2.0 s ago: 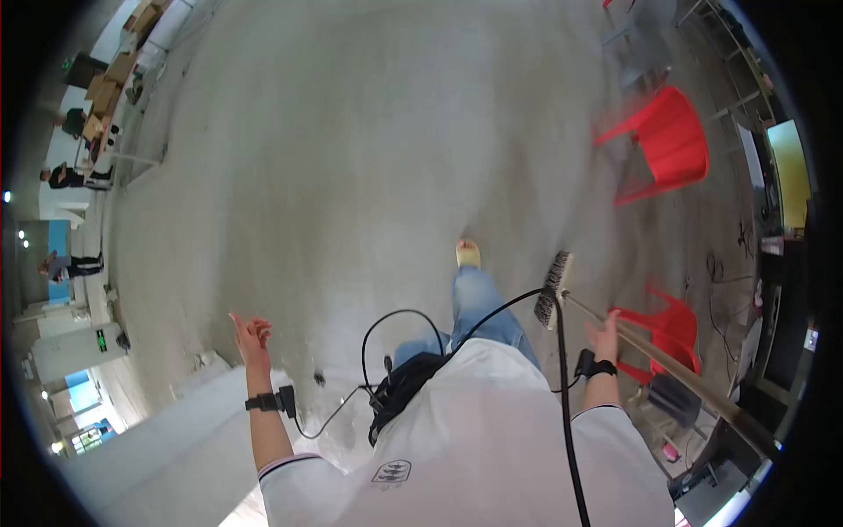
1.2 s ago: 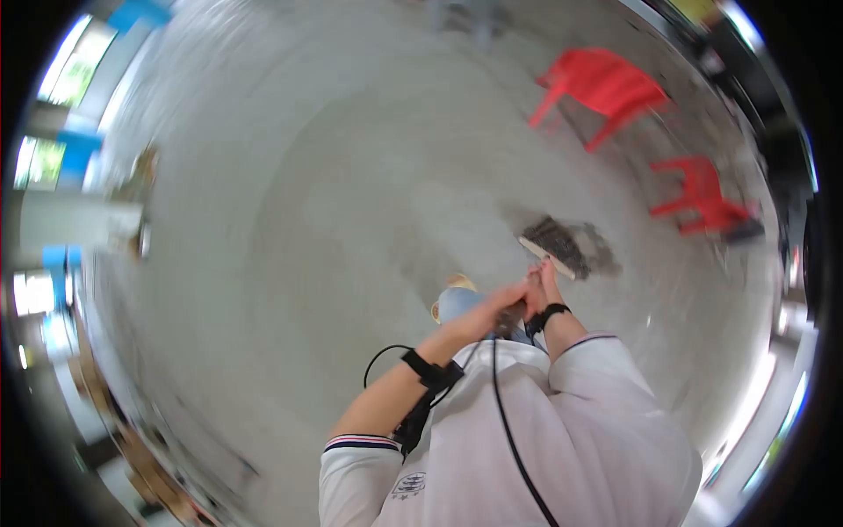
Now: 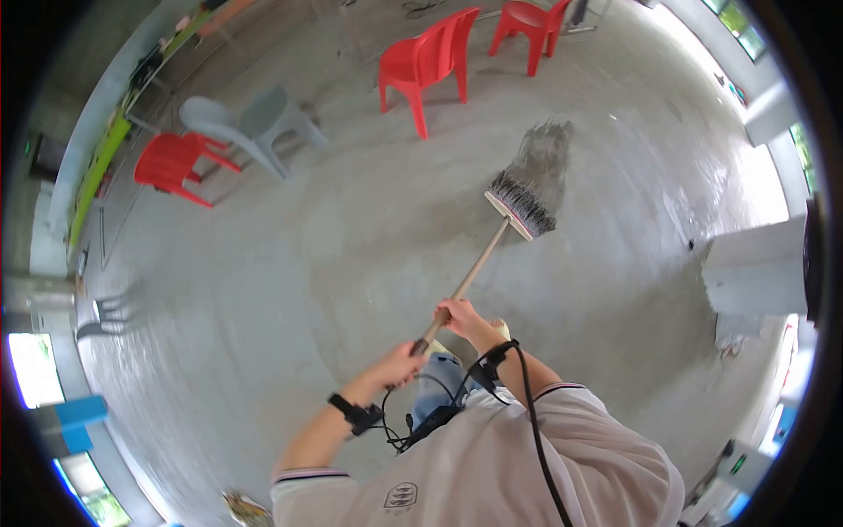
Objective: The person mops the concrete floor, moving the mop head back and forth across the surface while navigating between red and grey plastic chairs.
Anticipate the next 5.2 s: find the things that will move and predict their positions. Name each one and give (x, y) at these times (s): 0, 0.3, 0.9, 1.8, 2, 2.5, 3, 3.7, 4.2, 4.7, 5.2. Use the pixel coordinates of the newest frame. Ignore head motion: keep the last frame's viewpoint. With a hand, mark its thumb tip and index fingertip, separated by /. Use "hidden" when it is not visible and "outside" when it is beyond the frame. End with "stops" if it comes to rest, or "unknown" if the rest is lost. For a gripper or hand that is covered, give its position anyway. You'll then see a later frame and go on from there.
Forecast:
long-handled mop with grey strings: (486, 254) (470, 260) (488, 220) (494, 152) (449, 172) (303, 246) (260, 289) (369, 202) (403, 158) (310, 191) (208, 261)
left hand: (425, 358)/(421, 357) (385, 366)/(384, 363) (368, 322)/(366, 303) (403, 218)/(396, 224) (352, 233)/(352, 229) (199, 340)/(202, 329) (170, 394)/(163, 394) (258, 310)/(249, 306) (334, 229)/(324, 230) (250, 256)/(246, 259) (158, 333)/(153, 338)
right hand: (440, 298)/(440, 298) (423, 300)/(424, 301) (457, 252)/(457, 260) (483, 184)/(485, 186) (441, 204)/(444, 207) (296, 281)/(302, 282) (248, 330)/(256, 330) (348, 241)/(356, 242) (398, 197)/(411, 203) (310, 227)/(317, 226) (204, 308)/(215, 309)

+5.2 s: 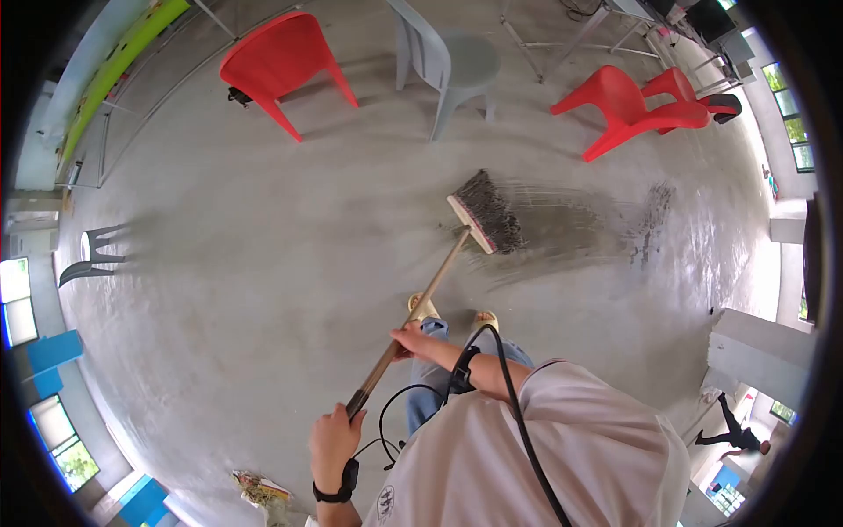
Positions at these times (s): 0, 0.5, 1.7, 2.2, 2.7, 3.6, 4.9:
long-handled mop with grey strings: (439, 275) (381, 292) (597, 211) (469, 212) (232, 298) (264, 264) (237, 261)
left hand: (365, 415)/(343, 422) (349, 486)/(334, 491) (551, 259)/(547, 250) (377, 315)/(371, 310) (176, 404)/(171, 399) (153, 378)/(152, 363) (168, 330)/(166, 326)
right hand: (388, 335)/(395, 333) (346, 365)/(349, 367) (577, 226)/(576, 226) (446, 240)/(450, 241) (233, 328)/(238, 333) (250, 298)/(246, 302) (260, 275)/(266, 273)

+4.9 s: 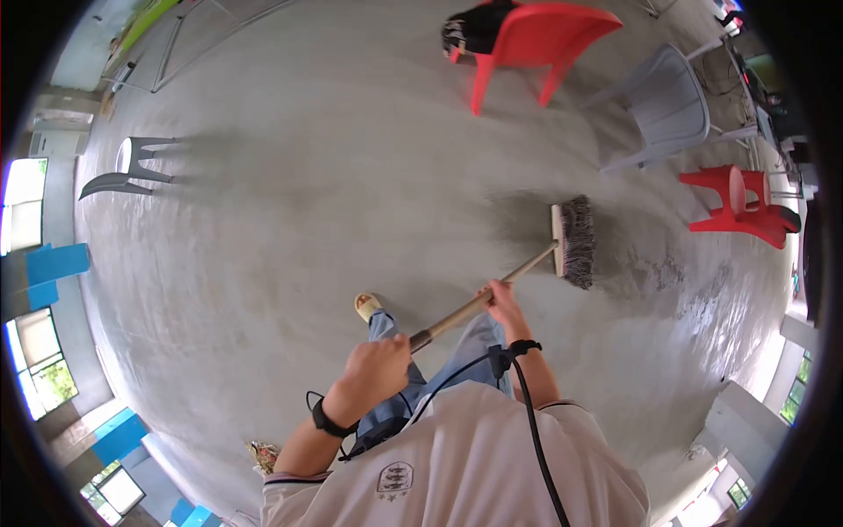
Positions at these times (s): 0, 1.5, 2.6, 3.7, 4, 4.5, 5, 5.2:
long-handled mop with grey strings: (522, 270) (358, 246) (380, 258) (171, 286) (187, 274) (204, 241) (263, 218) (293, 220)
left hand: (404, 360)/(396, 351) (221, 350)/(223, 338) (254, 326)/(251, 314) (128, 397)/(124, 390) (122, 379)/(117, 371) (103, 310)/(101, 301) (148, 279)/(147, 272) (183, 287)/(183, 281)
right hand: (492, 278)/(496, 277) (335, 270)/(334, 274) (387, 263)/(389, 266) (175, 324)/(175, 326) (172, 316)/(170, 318) (178, 265)/(177, 269) (239, 238)/(241, 242) (281, 240)/(284, 243)

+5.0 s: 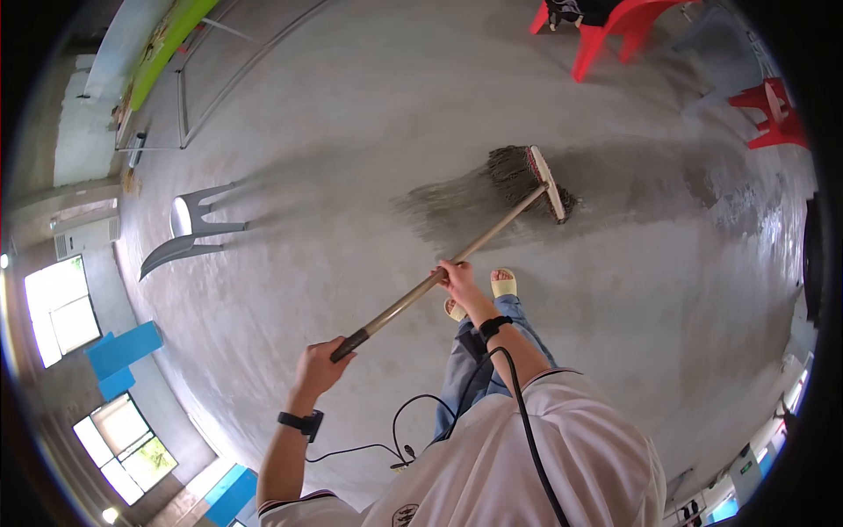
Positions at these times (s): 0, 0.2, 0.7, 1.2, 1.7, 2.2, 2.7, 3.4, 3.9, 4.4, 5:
long-handled mop with grey strings: (499, 227) (534, 220) (530, 230) (307, 316) (268, 336) (269, 304) (298, 254) (268, 251) (341, 200) (371, 170) (238, 284)
left hand: (356, 354)/(349, 346) (418, 344)/(413, 337) (430, 352)/(417, 342) (260, 406)/(256, 404) (250, 428)/(247, 425) (228, 404)/(225, 398) (246, 338)/(247, 332) (249, 304)/(248, 300) (293, 276)/(291, 270) (325, 242)/(325, 238) (227, 324)/(229, 321)
right hand: (441, 260)/(443, 264) (493, 248)/(494, 250) (519, 238)/(517, 243) (330, 316)/(334, 319) (307, 335)/(310, 337) (307, 307)/(306, 313) (325, 268)/(325, 269) (312, 271)/(320, 271) (333, 237)/(335, 239) (431, 287)/(440, 282) (269, 305)/(274, 308)

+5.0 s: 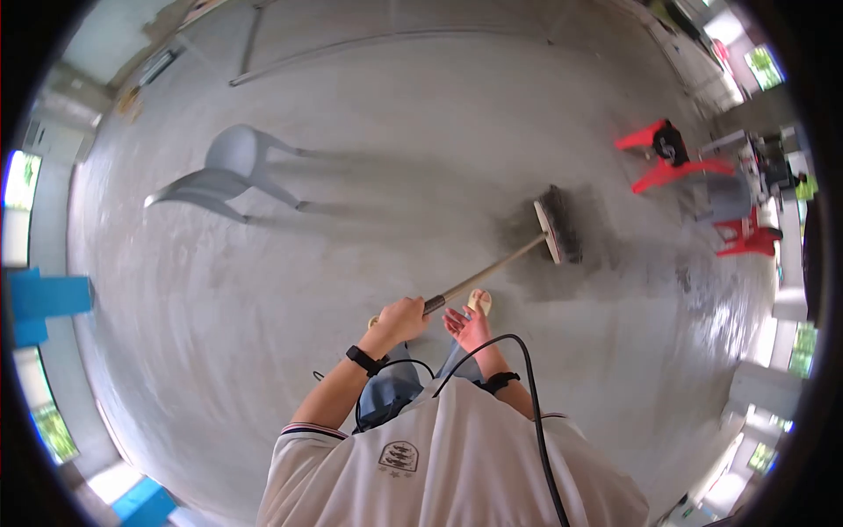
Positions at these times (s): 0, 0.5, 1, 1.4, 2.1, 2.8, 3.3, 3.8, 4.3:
long-handled mop with grey strings: (504, 261) (354, 319) (404, 244) (386, 247) (200, 308) (240, 310) (293, 285) (330, 272) (437, 259)
left hand: (427, 316)/(417, 313) (306, 339)/(315, 333) (313, 264)/(317, 260) (292, 287)/(292, 282) (134, 366)/(129, 365) (141, 398)/(136, 389) (149, 349)/(147, 341) (185, 340)/(184, 334) (304, 311)/(302, 305)
right hand: (476, 301)/(463, 308) (422, 286)/(411, 294) (414, 249)/(410, 251) (404, 260)/(401, 264) (221, 308)/(219, 311) (204, 340)/(205, 343) (227, 305)/(227, 309) (266, 295)/(267, 301) (388, 276)/(394, 277)

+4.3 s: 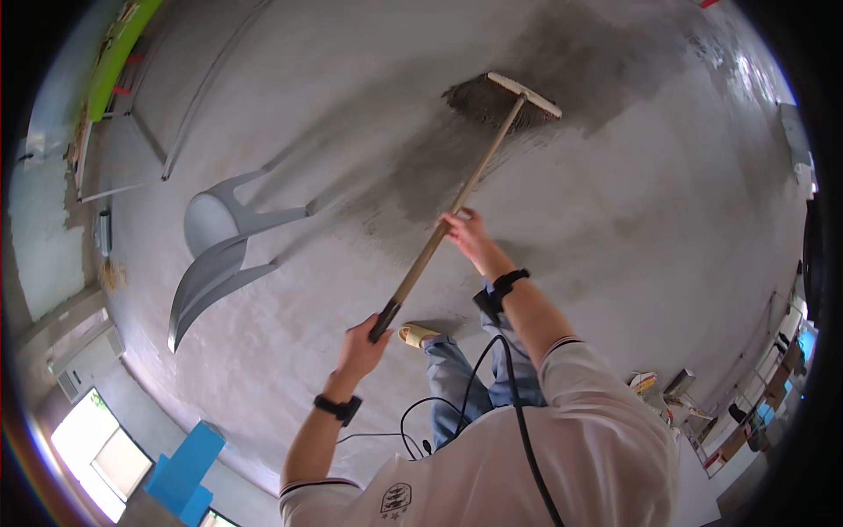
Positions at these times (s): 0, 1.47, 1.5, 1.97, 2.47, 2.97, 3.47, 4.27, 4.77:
long-handled mop with grey strings: (489, 155) (377, 370) (373, 375) (387, 338) (435, 279) (489, 272) (414, 360) (318, 457) (330, 448)
left hand: (392, 330)/(384, 324) (325, 499)/(317, 496) (323, 502)/(316, 499) (346, 516)/(336, 509) (326, 454)/(323, 452) (373, 378)/(358, 377) (342, 436)/(328, 431) outside outside
right hand: (448, 213)/(454, 209) (337, 417)/(349, 405) (334, 422)/(346, 408) (365, 373)/(366, 375) (387, 323)/(388, 325) (441, 323)/(433, 314) (413, 356)/(405, 351) (323, 466)/(325, 465) (332, 470)/(336, 468)

